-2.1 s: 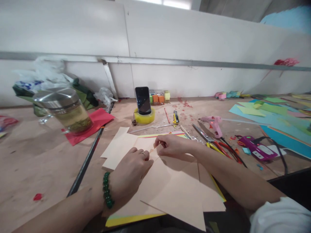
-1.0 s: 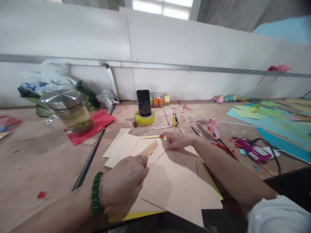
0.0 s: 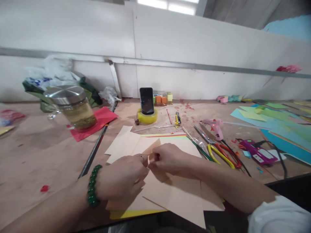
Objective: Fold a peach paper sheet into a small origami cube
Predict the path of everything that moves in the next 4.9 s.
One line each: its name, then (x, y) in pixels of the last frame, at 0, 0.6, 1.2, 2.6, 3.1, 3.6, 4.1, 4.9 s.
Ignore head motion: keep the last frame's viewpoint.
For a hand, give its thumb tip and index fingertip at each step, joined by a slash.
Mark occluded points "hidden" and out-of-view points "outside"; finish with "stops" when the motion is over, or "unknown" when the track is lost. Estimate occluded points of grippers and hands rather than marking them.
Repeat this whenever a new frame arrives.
small folded peach paper: (151, 152) (153, 152) (151, 145) (152, 150) stops
left hand: (142, 180)/(141, 183) (146, 150)/(146, 148) (149, 148)/(148, 147) (157, 150)/(152, 161) (156, 147)/(150, 156) (157, 145)/(157, 158) (155, 142)/(152, 156) (157, 145)/(156, 157)
right hand: (154, 162)/(159, 162) (162, 153)/(164, 144) (157, 139)/(156, 133) (158, 140)/(155, 140) (156, 140)/(155, 131) (155, 145)/(153, 130) (157, 144)/(153, 132) (154, 146)/(153, 132)

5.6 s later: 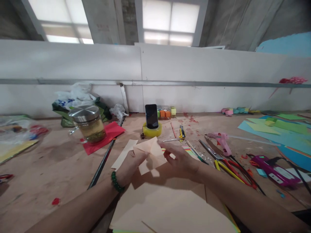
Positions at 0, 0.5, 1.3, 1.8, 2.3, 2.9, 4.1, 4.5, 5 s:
small folded peach paper: (152, 155) (156, 148) (155, 149) (155, 148) (154, 151) (156, 152) (154, 154) (155, 154) (156, 160)
left hand: (154, 152)/(154, 160) (149, 158)/(152, 141) (155, 158)/(157, 154) (153, 153)/(148, 146) (154, 154)/(152, 154) (155, 155)/(155, 160) (150, 154)/(152, 151) (150, 150)/(151, 149) (154, 160)/(150, 142)
right hand: (166, 155)/(155, 147) (169, 152)/(158, 151) (162, 156)/(158, 153) (160, 152)/(162, 146) (160, 152)/(157, 151) (160, 156)/(159, 153) (165, 158)/(160, 157) (166, 159)/(160, 159) (156, 165)/(157, 162)

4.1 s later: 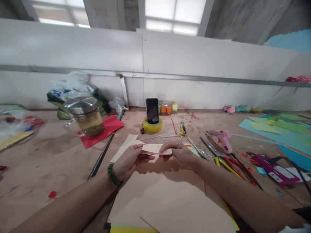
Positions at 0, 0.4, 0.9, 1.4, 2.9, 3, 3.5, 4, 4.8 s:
small folded peach paper: (155, 150) (155, 150) (157, 155) (157, 155) (160, 162) (160, 162) (159, 164) stops
left hand: (150, 149)/(153, 147) (151, 145)/(151, 145) (154, 156)/(151, 138) (157, 157)/(156, 160) (155, 164)/(153, 173) (154, 165)/(153, 174) (155, 167)/(156, 178) (155, 168)/(152, 178) (161, 166)/(153, 180)
right hand: (166, 154)/(161, 153) (167, 155)/(161, 155) (157, 161)/(158, 158) (158, 162)/(165, 165) (164, 171)/(171, 171) (164, 172)/(171, 171) (160, 171)/(167, 175) (158, 174)/(169, 177) (158, 174)/(171, 177)

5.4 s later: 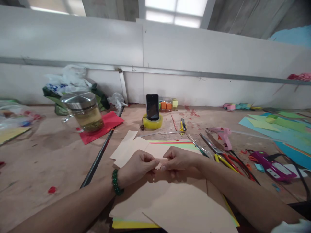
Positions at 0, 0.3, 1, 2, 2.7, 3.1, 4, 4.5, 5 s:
small folded peach paper: (160, 162) (160, 161) (159, 162) (160, 142) (161, 144) (159, 143) (158, 149) (157, 157) (158, 162)
left hand: (162, 163)/(154, 173) (163, 165)/(155, 172) (167, 170)/(155, 175) (158, 148)/(152, 155) (159, 151)/(152, 156) (157, 148)/(150, 154) (158, 158)/(150, 161) (160, 165)/(158, 156) (151, 165)/(157, 155)
right hand: (158, 171)/(168, 174) (158, 170)/(169, 173) (159, 171)/(168, 173) (165, 146)/(162, 135) (167, 142)/(165, 137) (170, 133)/(165, 134) (165, 144)/(163, 139) (162, 152)/(162, 147) (165, 160)/(161, 156)

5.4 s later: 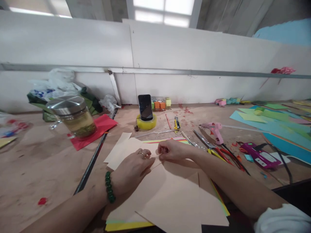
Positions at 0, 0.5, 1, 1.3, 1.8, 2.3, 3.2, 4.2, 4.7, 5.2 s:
small folded peach paper: (155, 162) (154, 161) (154, 161) (154, 161) (150, 159) (155, 158) (157, 157) (156, 158) (150, 158) (148, 166)
left hand: (148, 166)/(152, 166) (147, 166)/(152, 163) (148, 168)/(146, 173) (149, 168)/(150, 171) (150, 169)/(152, 171) (150, 169)/(150, 172) (150, 171)/(149, 175) (149, 171)/(150, 174) (148, 171)/(149, 173) (142, 166)/(146, 171)
right hand: (161, 159)/(160, 156) (162, 158)/(159, 153) (162, 158)/(159, 153) (164, 158)/(160, 155) (155, 160)/(157, 158) (162, 154)/(159, 152) (167, 152)/(167, 152) (162, 155)/(164, 153) (155, 156)/(157, 155) (151, 162)/(156, 160)

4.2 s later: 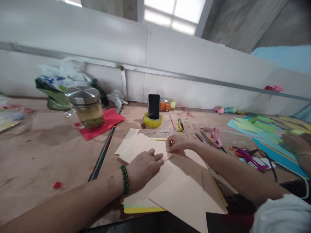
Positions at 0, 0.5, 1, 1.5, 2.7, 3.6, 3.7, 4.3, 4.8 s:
small folded peach paper: (163, 154) (158, 153) (156, 160) (153, 159) (159, 157) (161, 155) (161, 155) (160, 159) (161, 156)
left hand: (158, 165)/(158, 168) (156, 165)/(157, 167) (151, 160)/(154, 164) (150, 160)/(151, 164) (147, 167)/(149, 170) (152, 168)/(152, 171) (153, 169)/(152, 172) (154, 170)/(153, 174) (154, 171)/(154, 171)
right hand: (168, 152)/(170, 150) (162, 152)/(165, 151) (159, 157)/(164, 155) (156, 160)/(167, 158) (167, 151)/(173, 152) (168, 152)/(173, 151) (169, 149)/(173, 148) (159, 156)/(162, 154) (168, 150)/(171, 149)

